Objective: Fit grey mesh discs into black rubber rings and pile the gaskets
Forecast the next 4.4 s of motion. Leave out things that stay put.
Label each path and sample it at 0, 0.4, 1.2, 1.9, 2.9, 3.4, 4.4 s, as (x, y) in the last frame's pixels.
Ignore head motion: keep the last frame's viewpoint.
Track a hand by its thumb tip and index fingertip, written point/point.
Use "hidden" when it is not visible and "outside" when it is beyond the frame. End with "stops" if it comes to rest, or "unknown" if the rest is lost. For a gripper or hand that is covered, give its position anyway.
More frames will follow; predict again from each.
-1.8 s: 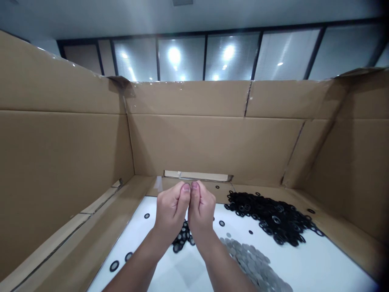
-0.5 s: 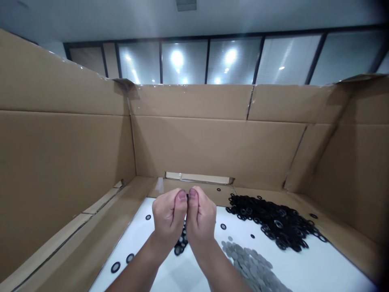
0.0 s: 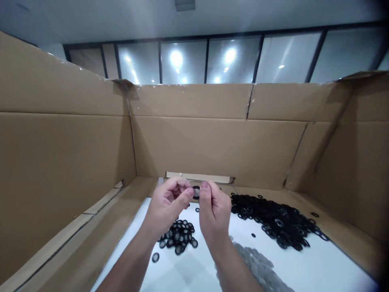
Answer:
black rubber ring with grey mesh insert: (196, 192) (184, 190) (186, 191) (187, 194) hidden hidden hidden
black rubber ring: hidden hidden hidden hidden hidden (214, 233) (213, 217)
left hand: (191, 189)/(188, 196) (188, 188)/(182, 192) (189, 190)/(184, 193) (189, 196)/(185, 199) (189, 224)/(188, 223) (215, 231)/(206, 237) (211, 215)/(207, 218)
right hand: (203, 184)/(204, 205) (187, 199)/(182, 182) (186, 196)/(186, 188) (214, 180)/(219, 168) (256, 219)/(250, 218) (218, 230)/(215, 228) outside

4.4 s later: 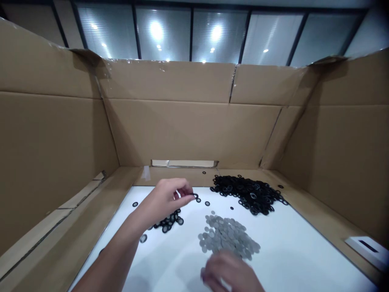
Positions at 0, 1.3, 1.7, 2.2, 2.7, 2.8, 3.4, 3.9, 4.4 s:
black rubber ring: (194, 196) (177, 169) (175, 171) (179, 178) (178, 175) (180, 174) stops
grey mesh disc: hidden (178, 170) (175, 172) (179, 178) (178, 175) (181, 174) stops
left hand: (192, 195)/(189, 198) (178, 173)/(174, 171) (176, 173)/(174, 172) (180, 179)/(180, 181) (179, 175)/(177, 173) (178, 174)/(177, 173) (178, 172)/(174, 179) stops
right hand: (206, 261)/(198, 265) (183, 169)/(183, 172) (183, 170)/(182, 167) (184, 177)/(186, 183) (180, 177)/(183, 179) (182, 175)/(184, 178) (180, 171)/(181, 178) (181, 173)/(182, 180) (184, 173)/(185, 180)

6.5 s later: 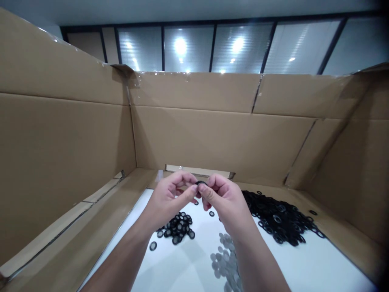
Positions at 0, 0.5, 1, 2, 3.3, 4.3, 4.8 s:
black rubber ring: (201, 186) (192, 179) (193, 185) (194, 196) (191, 203) (191, 202) (198, 193)
grey mesh disc: (201, 186) (192, 179) (193, 185) (194, 196) (191, 203) (196, 196) (199, 193)
left hand: (198, 186)/(197, 186) (193, 180)/(190, 183) (199, 185)/(196, 188) (197, 195)/(192, 200) (197, 209)/(186, 208) (198, 207)/(188, 212) (202, 193)/(199, 197)
right hand: (197, 183)/(210, 194) (202, 178)/(198, 189) (198, 182)/(199, 191) (201, 188)/(202, 208) (195, 193)/(199, 214) (194, 197)/(210, 215) (206, 187)/(203, 207)

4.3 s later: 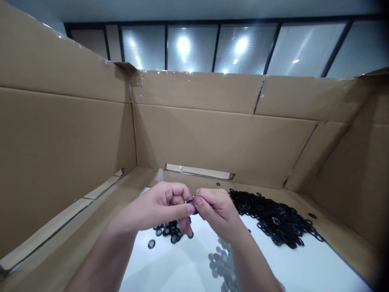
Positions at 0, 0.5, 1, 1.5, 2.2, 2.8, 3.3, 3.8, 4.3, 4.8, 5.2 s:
black rubber ring: (191, 202) (199, 193) (195, 201) (191, 199) (195, 199) (196, 197) (191, 206) (195, 196) (194, 195) (193, 194) (195, 189)
grey mesh disc: (197, 196) (199, 192) (195, 201) (191, 199) (195, 199) (196, 197) (191, 206) (195, 196) (194, 195) (193, 194) (195, 189)
left hand: (198, 207)/(188, 211) (203, 193)/(199, 197) (199, 200)/(196, 207) (197, 198)/(190, 204) (204, 201)/(192, 204) (198, 194)/(193, 201) (195, 204)/(181, 208) (198, 196)/(194, 200) (198, 194)/(194, 197) (197, 192)/(191, 196) (197, 189)/(191, 199)
right hand: (195, 197)/(210, 216) (207, 187)/(203, 207) (200, 192)/(207, 216) (199, 192)/(201, 212) (202, 191)/(206, 212) (202, 189)/(204, 209) (195, 195)/(204, 216) (202, 188)/(205, 209) (199, 187)/(201, 209) (200, 189)/(200, 204) (201, 184)/(202, 200)

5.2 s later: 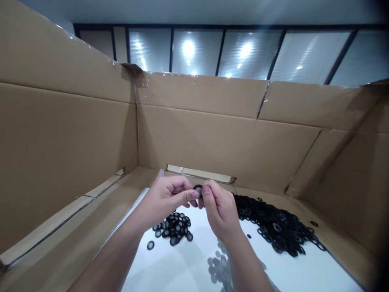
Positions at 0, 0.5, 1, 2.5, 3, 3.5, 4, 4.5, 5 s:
left hand: (200, 192)/(194, 201) (200, 184)/(193, 205) (201, 186)/(195, 206) (199, 186)/(192, 204) (201, 187)/(197, 191) (198, 188)/(193, 193) (199, 188)/(195, 192) (199, 188)/(199, 190) (200, 188)/(199, 191)
right hand: (204, 187)/(204, 203) (208, 186)/(202, 202) (211, 186)/(204, 203) (209, 188)/(203, 205) (206, 185)/(201, 197) (197, 195)/(195, 185) stops

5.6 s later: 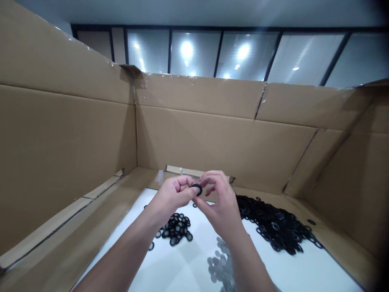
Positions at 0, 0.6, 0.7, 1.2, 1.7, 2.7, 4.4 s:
left hand: (201, 188)/(194, 193) (201, 189)/(195, 193) (201, 189)/(194, 194) (199, 187)/(192, 191) (184, 212)/(183, 212) (194, 239)/(196, 234) (206, 235)/(200, 233)
right hand: (197, 193)/(200, 185) (196, 193)/(197, 186) (197, 193)/(199, 186) (193, 194)/(198, 180) (258, 205)/(257, 204) (245, 216)/(238, 210) unknown

